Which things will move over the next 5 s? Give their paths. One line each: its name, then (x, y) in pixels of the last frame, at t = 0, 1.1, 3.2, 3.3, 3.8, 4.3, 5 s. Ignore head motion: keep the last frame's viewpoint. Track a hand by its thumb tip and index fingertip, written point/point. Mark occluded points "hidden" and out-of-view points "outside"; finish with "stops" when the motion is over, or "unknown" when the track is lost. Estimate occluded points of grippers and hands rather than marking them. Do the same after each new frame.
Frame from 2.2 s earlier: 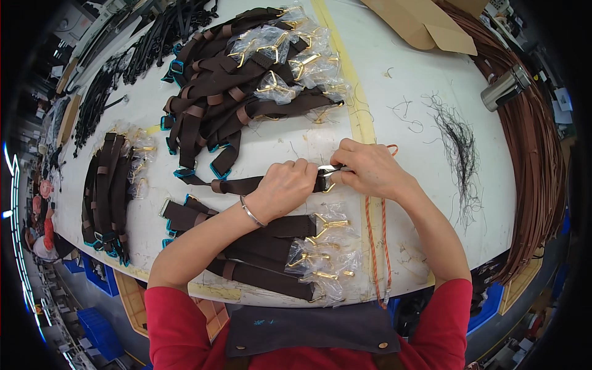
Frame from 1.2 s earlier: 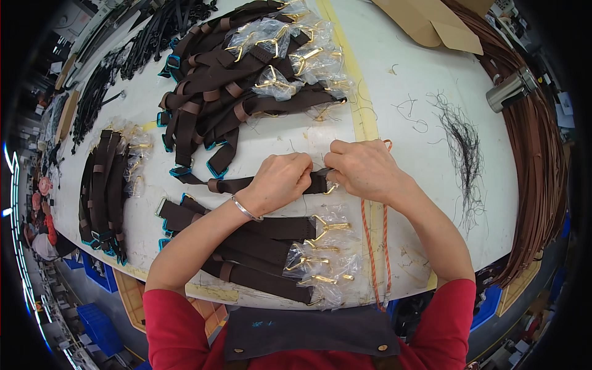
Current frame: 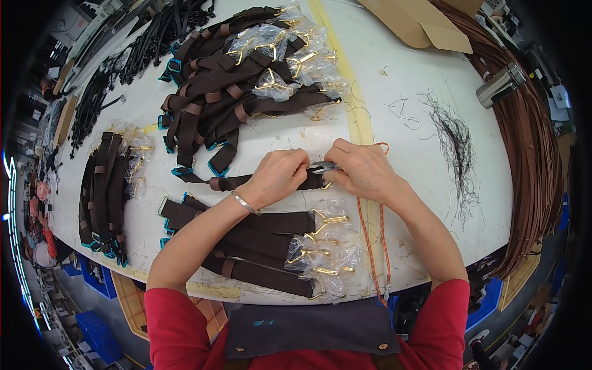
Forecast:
thread snips on orange cord: (327, 166) (321, 170) (370, 174) (366, 192) (349, 161) (369, 163) (365, 164)
brown strap with gold hook: (247, 181) (248, 181) (256, 175) (253, 176) (247, 166) (248, 175) (245, 173)
left hand: (303, 166)/(303, 164) (304, 164)/(303, 163) (314, 187)/(321, 174) (315, 186)/(322, 168) (302, 170)/(306, 158) (309, 180)/(304, 162) (314, 179)/(306, 164)
right hand: (330, 174)/(337, 165) (325, 175)/(334, 170) (365, 182)/(371, 168) (358, 198)/(364, 181) (347, 168)/(348, 161) (348, 169)/(346, 169) (344, 169)/(345, 156)

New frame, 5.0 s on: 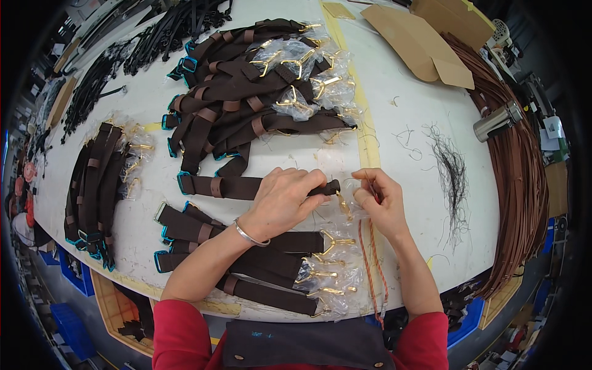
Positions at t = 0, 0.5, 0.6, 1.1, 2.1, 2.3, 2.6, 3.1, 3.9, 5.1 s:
thread snips on orange cord: (374, 191) (356, 214) (358, 211) (356, 195) (356, 208) (348, 219) (344, 218) (342, 219) (352, 215) (365, 191)
brown strap with gold hook: (255, 189) (257, 198) (255, 198) (254, 194) (261, 201) (260, 199) (261, 199) (262, 199) (263, 199) (285, 200)
left hand: (324, 201)/(319, 186) (322, 225)/(311, 214) (320, 225)/(309, 215) (309, 208)/(309, 191) (327, 205)/(325, 200) (329, 200)/(323, 198) (332, 202)/(327, 199) (331, 202)/(328, 200) (328, 197)/(323, 201) (319, 189)/(318, 195)
right hand: (353, 194)/(355, 181) (337, 221)/(341, 211) (338, 218)/(343, 211) (350, 202)/(355, 197) (353, 214)/(359, 197) (349, 227)/(361, 217) (346, 225)/(355, 219) (351, 224)/(355, 219) (354, 222)/(359, 206) (346, 190)/(348, 180)

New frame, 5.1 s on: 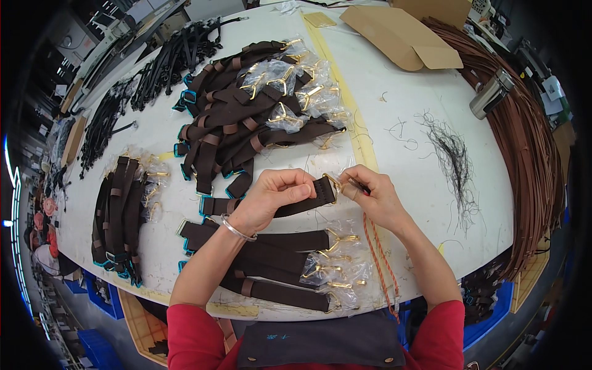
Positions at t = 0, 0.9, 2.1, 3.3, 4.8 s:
thread snips on orange cord: (361, 187) (327, 194) (322, 179) (323, 182) (332, 186)
brown strap with gold hook: (285, 205) (286, 191) (293, 189) (297, 194) (296, 195)
left hand: (311, 190)/(313, 196) (288, 181)/(298, 178) (278, 178)/(294, 175) (275, 185)/(292, 182) (274, 177)/(290, 178)
right hand: (342, 189)/(344, 180) (322, 206)/(335, 183) (322, 192)/(332, 175) (321, 192)/(333, 177) (321, 194)/(335, 180)

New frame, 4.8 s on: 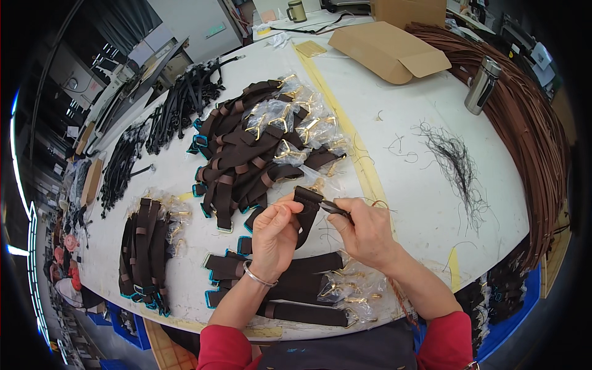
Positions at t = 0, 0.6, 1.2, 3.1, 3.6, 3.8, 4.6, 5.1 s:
thread snips on orange cord: (337, 210) (336, 207) (351, 215) (360, 244) (404, 213) (363, 269) (397, 204) (395, 209)
brown strap with gold hook: (304, 222) (305, 223) (305, 226) (300, 231) (285, 212) (241, 251) hidden hidden
bundle of brown straps with gold hooks: (291, 285) (291, 285) (291, 285) (291, 285) (291, 285) (291, 285) (300, 271) (194, 245)
left hand: (283, 208)/(298, 207) (288, 213)/(303, 207) (291, 209)/(303, 209) (313, 241)/(303, 215) (253, 220)/(258, 200) (208, 247)/(212, 238) (258, 286)/(253, 273) (158, 243)/(151, 234)
right hand: (327, 219)/(338, 204) (332, 216)/(341, 200) (331, 224)/(337, 201) (334, 263)/(335, 242) (376, 222)/(369, 205) (367, 261)/(347, 252) (384, 202)/(379, 202) (381, 208)/(373, 210)

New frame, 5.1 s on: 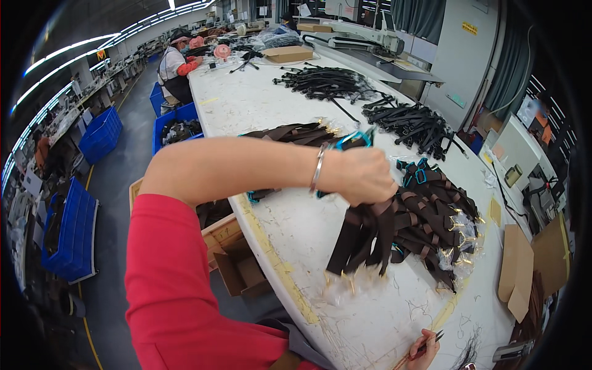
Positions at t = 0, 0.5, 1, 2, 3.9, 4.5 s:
thread snips on orange cord: (431, 342) (428, 339) (413, 347) (417, 363) hidden hidden
bundle of brown straps with gold hooks: (366, 220) (302, 112) (289, 125) stops
left hand: (359, 188)/(369, 181) (273, 112)/(275, 105) (307, 189)/(308, 154) (434, 344)/(438, 333) (424, 315)/(427, 304) (425, 315)/(429, 300)
right hand: (429, 333)/(423, 330) (422, 335)/(419, 331) (400, 341)/(392, 337) (405, 355)/(408, 350) (416, 341)/(420, 334) (431, 335)/(419, 344)

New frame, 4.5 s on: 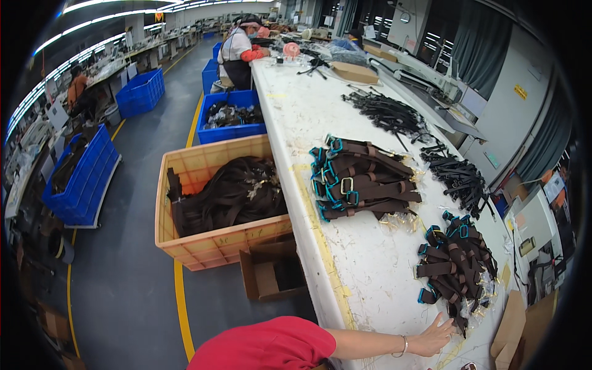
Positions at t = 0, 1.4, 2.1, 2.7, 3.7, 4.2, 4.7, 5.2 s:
thread snips on orange cord: hidden outside (413, 367) (464, 326) outside outside outside outside
brown strap with gold hook: hidden hidden (458, 269) (481, 285) (395, 327) (381, 328) stops
left hand: (435, 354)/(441, 342) (432, 305)/(438, 301) (453, 279)/(465, 273) (485, 282)/(491, 287) (383, 329)/(393, 325) (396, 357)/(404, 350) (386, 369)/(395, 350) (393, 357)/(393, 351)
right hand: outside (423, 367)/(418, 365) (411, 360)/(408, 357) (467, 320)/(473, 313) outside/(411, 367) (406, 369)/(406, 369) (412, 369)/(408, 369) outside

